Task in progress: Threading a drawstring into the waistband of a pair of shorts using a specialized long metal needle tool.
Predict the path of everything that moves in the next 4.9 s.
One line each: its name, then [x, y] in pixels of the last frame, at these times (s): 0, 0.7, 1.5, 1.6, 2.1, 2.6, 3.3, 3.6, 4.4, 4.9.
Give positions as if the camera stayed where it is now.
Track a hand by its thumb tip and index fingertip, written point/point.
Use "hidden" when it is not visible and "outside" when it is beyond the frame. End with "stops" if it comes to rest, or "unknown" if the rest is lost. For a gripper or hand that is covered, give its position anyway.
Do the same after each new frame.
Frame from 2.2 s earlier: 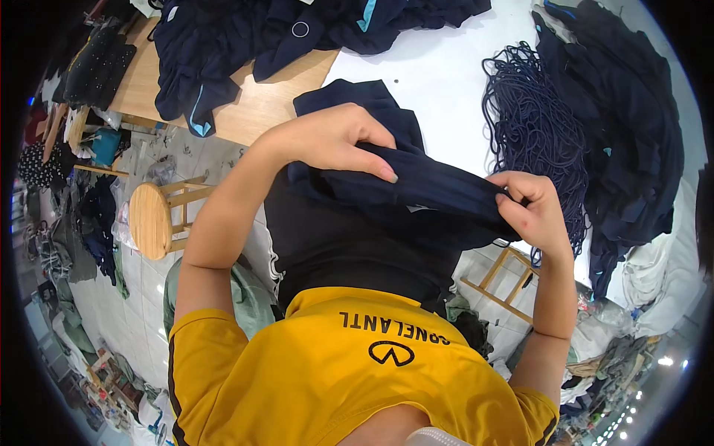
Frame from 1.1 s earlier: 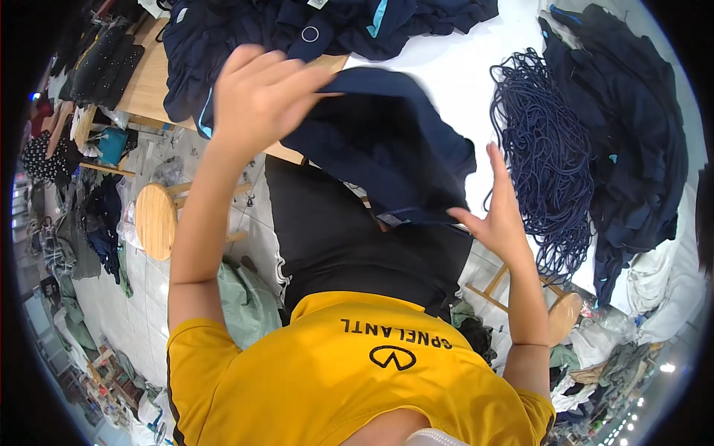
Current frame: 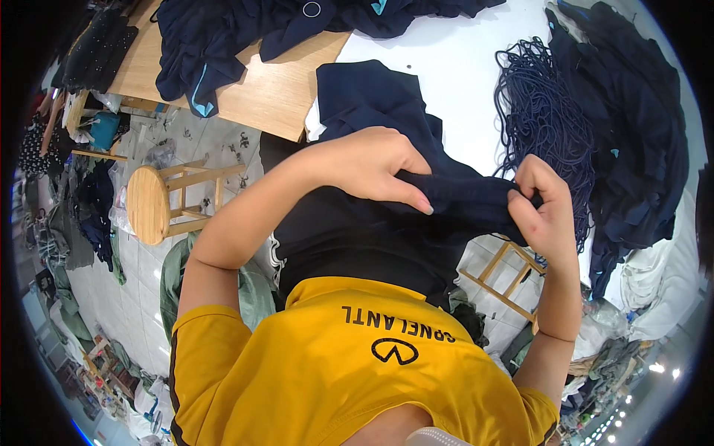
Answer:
navy shorts with light blue stripe: [418, 162] [389, 147] [438, 172] [437, 168] [435, 153] [405, 150] [436, 178] [436, 169] [452, 184] [433, 180]
left hand: [422, 211]/[401, 190] [378, 78]/[393, 65] [420, 190]/[418, 183] [414, 186]/[415, 183] [442, 181]/[433, 169] [381, 71]/[404, 67] [440, 217]/[432, 200] [445, 189]/[431, 179] [431, 176]/[458, 154] [451, 218]/[404, 212]
right hand: [513, 199]/[531, 195] [470, 202]/[519, 142] [561, 178]/[576, 189] [569, 180]/[582, 193] [467, 202]/[505, 163] [464, 225]/[509, 165] [514, 204]/[528, 205] [465, 211]/[492, 138] [518, 202]/[534, 204] [462, 220]/[468, 198]

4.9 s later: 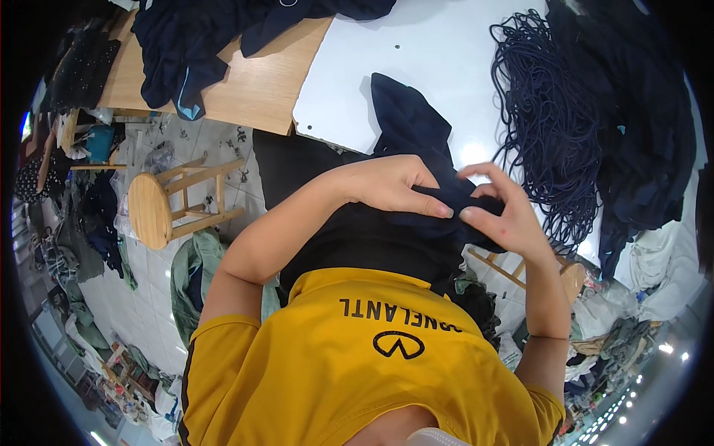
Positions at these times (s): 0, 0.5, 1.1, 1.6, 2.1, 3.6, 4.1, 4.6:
navy shorts with light blue stripe: [430, 167] [429, 183] [430, 181] [435, 175] [440, 170] [483, 105] [508, 115] [359, 148]
long metal threading needle: hidden hidden hidden [392, 153] [377, 139] [99, 144] [133, 84] [238, 28]
navy drawstring: hidden hidden hidden hidden hidden [351, 43] [333, 63] [385, 26]
left hand: [450, 207]/[401, 203] [409, 167]/[403, 181] [399, 157]/[394, 159] [391, 158]/[383, 158] [400, 137]/[401, 140] [46, 188]/[55, 188] [87, 108]/[96, 83] [174, 38]/[201, 8]
right hand: [463, 208]/[469, 185] [468, 196]/[484, 205] [478, 190]/[491, 200] [486, 182]/[497, 194] [489, 165]/[500, 175] [611, 86]/[635, 64] [555, 49]/[562, 11] [364, 83]/[354, 60]

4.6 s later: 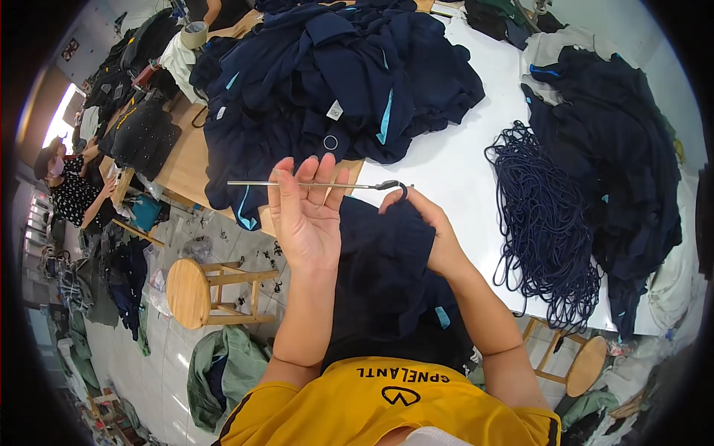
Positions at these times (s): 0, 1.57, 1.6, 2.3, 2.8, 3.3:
navy shorts with light blue stripe: [385, 268] [406, 281] [406, 281] [398, 215] [384, 232] [586, 107]
long metal threading needle: [312, 184] [354, 207] [354, 207] [327, 187] [309, 173] hidden
navy drawstring: [398, 188] [431, 216] [430, 215] [442, 287] [338, 289] hidden
left hand: [272, 180]/[287, 162] [324, 193]/[337, 189] [325, 193]/[339, 189] [311, 184]/[311, 162] [328, 211]/[322, 179] [313, 273]/[318, 250]
right hand: [388, 225]/[380, 209] [399, 214]/[393, 189] [400, 215]/[393, 189] [468, 185]/[458, 130] [427, 274]/[416, 193] [634, 120]/[642, 121]

